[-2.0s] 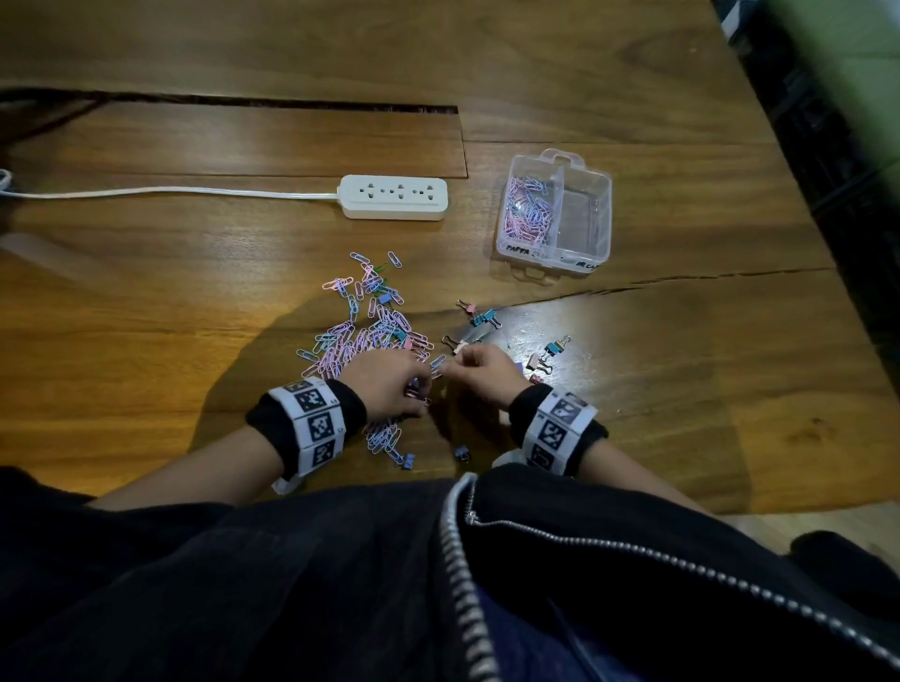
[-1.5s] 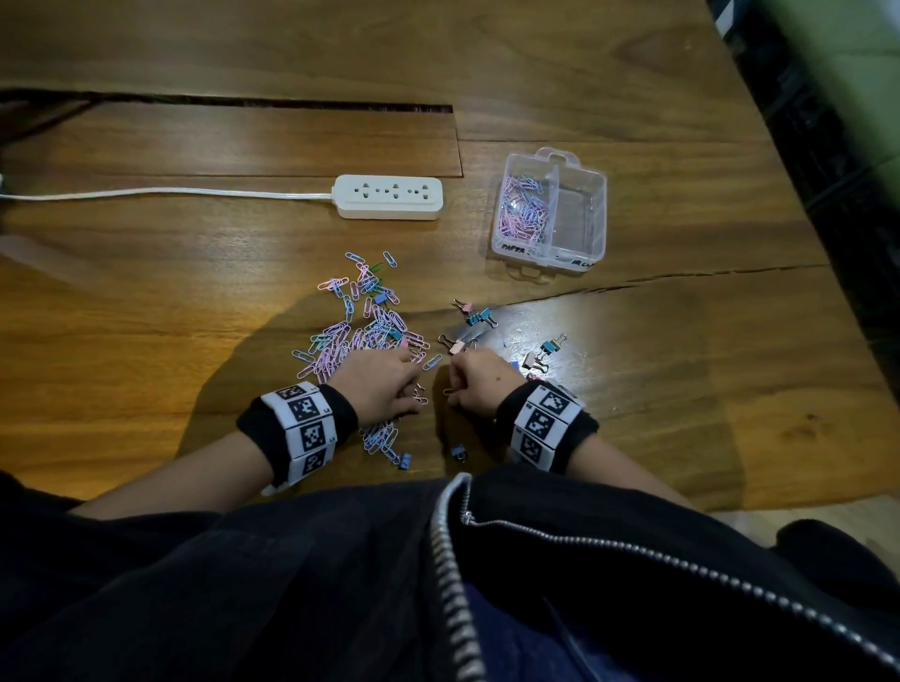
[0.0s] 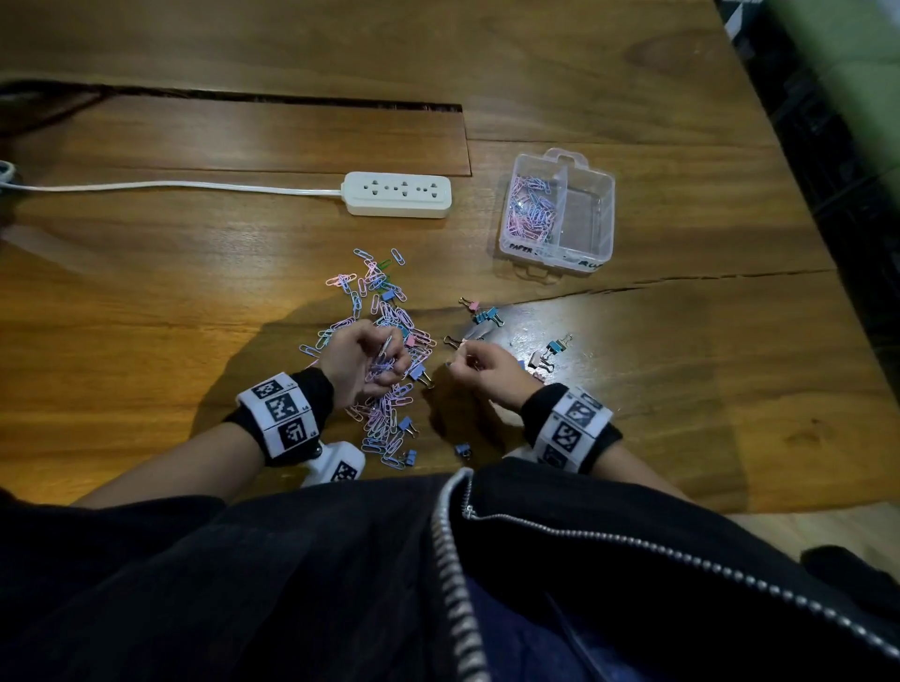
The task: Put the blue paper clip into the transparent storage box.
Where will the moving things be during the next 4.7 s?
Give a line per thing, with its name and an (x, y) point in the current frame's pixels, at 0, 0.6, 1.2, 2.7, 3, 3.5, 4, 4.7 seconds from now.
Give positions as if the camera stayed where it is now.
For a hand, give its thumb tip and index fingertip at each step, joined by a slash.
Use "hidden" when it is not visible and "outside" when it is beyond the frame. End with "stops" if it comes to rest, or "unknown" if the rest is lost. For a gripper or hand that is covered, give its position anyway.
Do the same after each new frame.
bunch of pastel paper clips: (382, 359) (419, 362) hidden hidden (360, 381) (356, 407) hidden hidden
left hand: (393, 334)/(388, 351) (437, 375)/(435, 369) (410, 457)/(413, 382) (401, 359)/(392, 374) (379, 361)/(369, 352) (376, 374)/(376, 399) (397, 412)/(387, 407) (403, 394)/(390, 376)
right hand: (452, 364)/(460, 370) (442, 380)/(470, 388) (435, 407)/(435, 395) (424, 415)/(425, 386) (434, 389)/(439, 390) (454, 365)/(444, 366) (436, 384)/(425, 388) (406, 403)/(414, 398)

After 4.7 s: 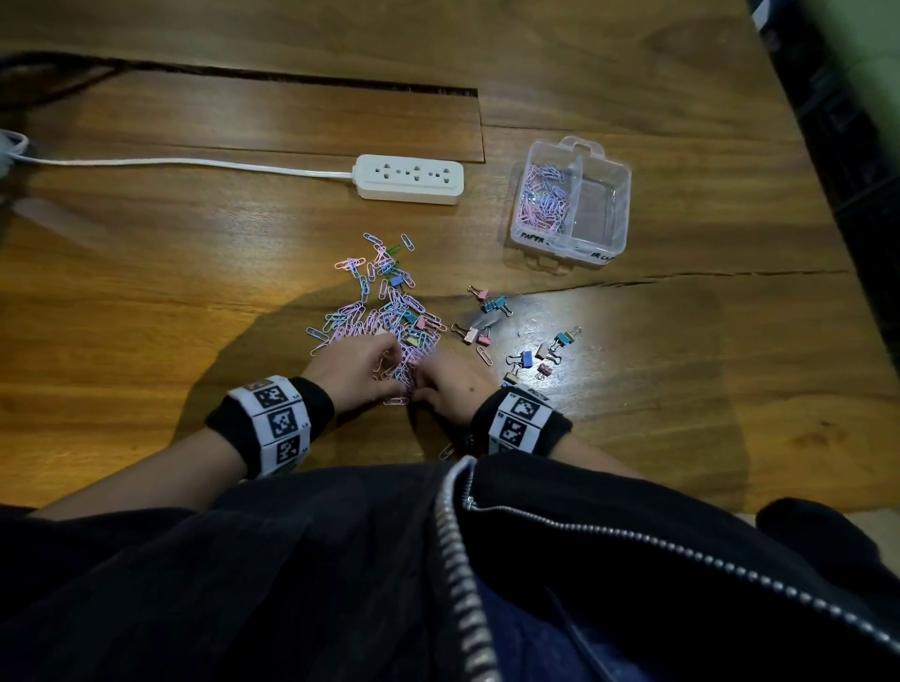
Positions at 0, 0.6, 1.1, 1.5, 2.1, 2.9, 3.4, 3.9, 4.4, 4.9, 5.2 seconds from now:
bunch of pastel paper clips: hidden (488, 375) (484, 384) (481, 391) (498, 367) (521, 336) (513, 336) (505, 336) hidden hidden hidden
left hand: (408, 380)/(396, 361) (403, 345)/(396, 360) (389, 379)/(390, 367) (415, 393)/(408, 365) (417, 378)/(403, 370) (406, 370)/(410, 362) (426, 385)/(415, 390) (433, 384)/(419, 371) (419, 384)/(407, 393) (432, 381)/(419, 392) (419, 417)/(411, 416)
right hand: (411, 389)/(419, 385) (464, 371)/(460, 356) (439, 394)/(463, 383) (460, 368)/(450, 382) (423, 432)/(443, 430) (504, 339)/(506, 327) (478, 344)/(492, 348) (483, 335)/(489, 342) (449, 360)/(475, 372) (456, 381)/(468, 380) (436, 396)/(442, 388)

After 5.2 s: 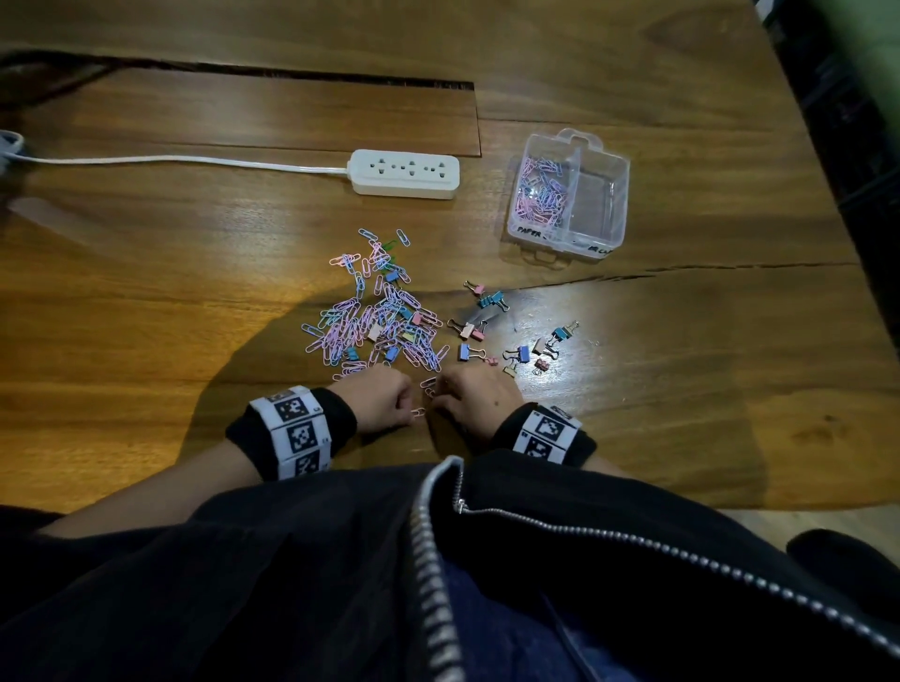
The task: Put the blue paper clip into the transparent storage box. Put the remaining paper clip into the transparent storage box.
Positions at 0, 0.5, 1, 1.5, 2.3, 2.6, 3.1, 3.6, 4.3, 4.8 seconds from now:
bunch of pastel paper clips: hidden hidden (378, 363) hidden hidden hidden (529, 188) hidden hidden hidden
bunch of pastel paper clips: hidden (493, 357) (475, 374) hidden hidden hidden (550, 196) hidden hidden hidden
left hand: (415, 413)/(406, 412) (422, 383)/(409, 369) (403, 344)/(394, 348) (434, 356)/(438, 335) (466, 274)/(458, 287) unknown
right hand: (432, 392)/(438, 384) (470, 362)/(478, 364) (447, 347)/(449, 358) (447, 375)/(440, 359) (513, 261)/(517, 270) unknown

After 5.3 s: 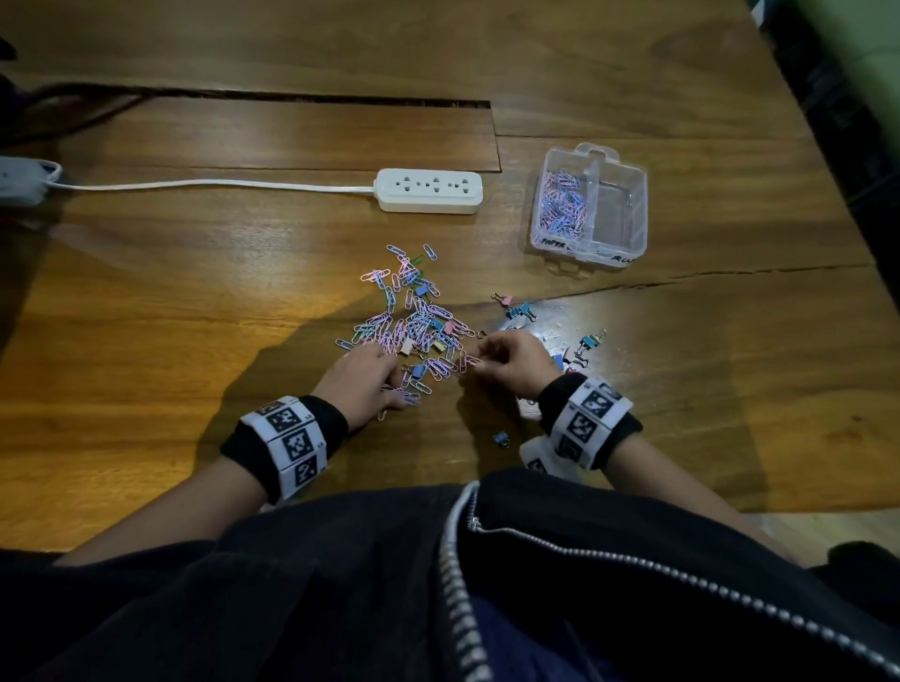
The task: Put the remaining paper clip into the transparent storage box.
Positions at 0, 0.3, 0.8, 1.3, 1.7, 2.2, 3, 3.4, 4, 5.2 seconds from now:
bunch of pink and blue paper clips: hidden hidden (377, 359) hidden hidden hidden hidden (372, 327) hidden hidden
bunch of pink and blue paper clips: (472, 361) (482, 344) (484, 343) (485, 342) (485, 341) hidden hidden (482, 361) hidden hidden
left hand: (414, 392)/(400, 376) (418, 349)/(404, 369) (403, 338)/(401, 342) (440, 384)/(437, 363) (444, 363)/(433, 371) (430, 350)/(421, 355) (422, 342)/(415, 363) (384, 303)/(388, 310) (406, 353)/(392, 344) (387, 335)/(356, 326)
right hand: (476, 364)/(469, 355) (481, 343)/(471, 329) (447, 345)/(455, 361) (454, 371)/(464, 373) (488, 355)/(484, 332) (489, 350)/(476, 358) (471, 346)/(478, 349) (458, 336)/(464, 353) (454, 359)/(464, 362) (453, 356)/(465, 355)

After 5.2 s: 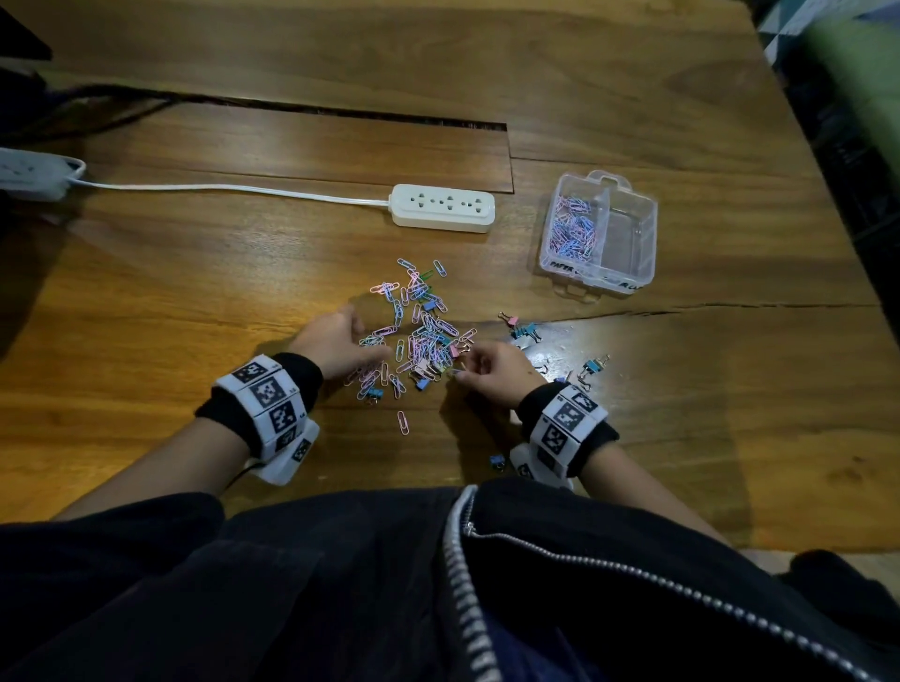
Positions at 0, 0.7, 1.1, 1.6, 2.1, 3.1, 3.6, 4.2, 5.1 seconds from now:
left hand: (393, 348)/(363, 337) (391, 338)/(387, 351) (382, 330)/(376, 343) (379, 384)/(338, 356) (377, 351)/(370, 369) (369, 393)/(356, 394) (343, 354)/(348, 356) (388, 382)/(369, 388) (404, 339)/(398, 350)
right hand: (457, 372)/(469, 373) (495, 349)/(492, 361) (476, 390)/(488, 388) (456, 369)/(448, 356) (391, 428)/(406, 404) (383, 431)/(399, 425) (382, 445)/(381, 417) (404, 444)/(408, 418) (409, 456)/(397, 413)

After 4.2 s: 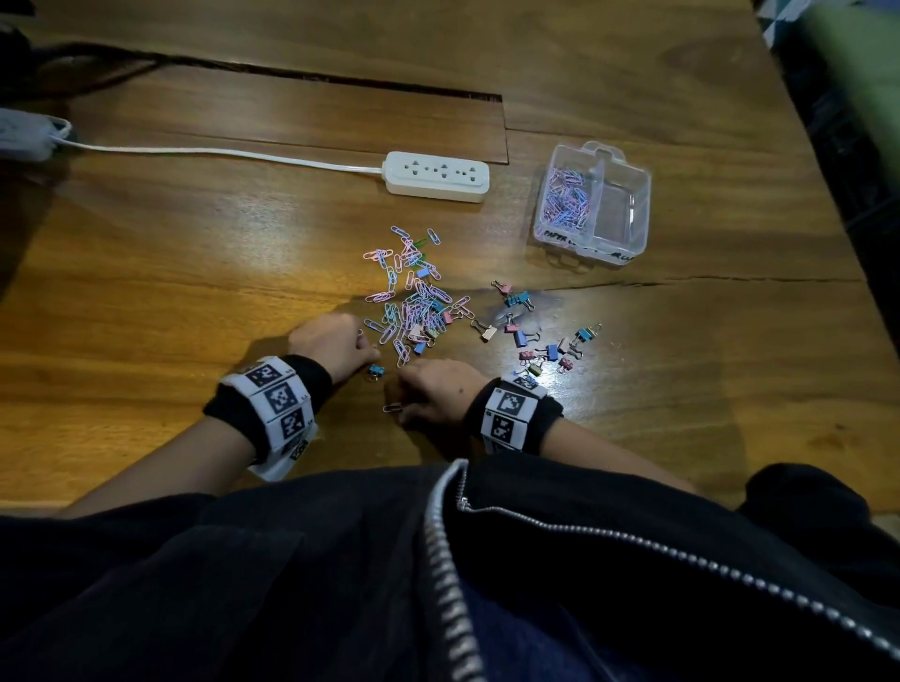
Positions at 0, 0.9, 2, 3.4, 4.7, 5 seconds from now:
left hand: (381, 347)/(362, 352) (397, 303)/(391, 314) (383, 308)/(369, 313) (394, 332)/(385, 326) (583, 133)/(571, 178) (490, 228)/(497, 224)
right hand: (397, 407)/(400, 383) (401, 418)/(390, 378) (407, 351)/(418, 341) (406, 344)/(412, 334) (616, 137)/(585, 172) (514, 262)/(517, 259)

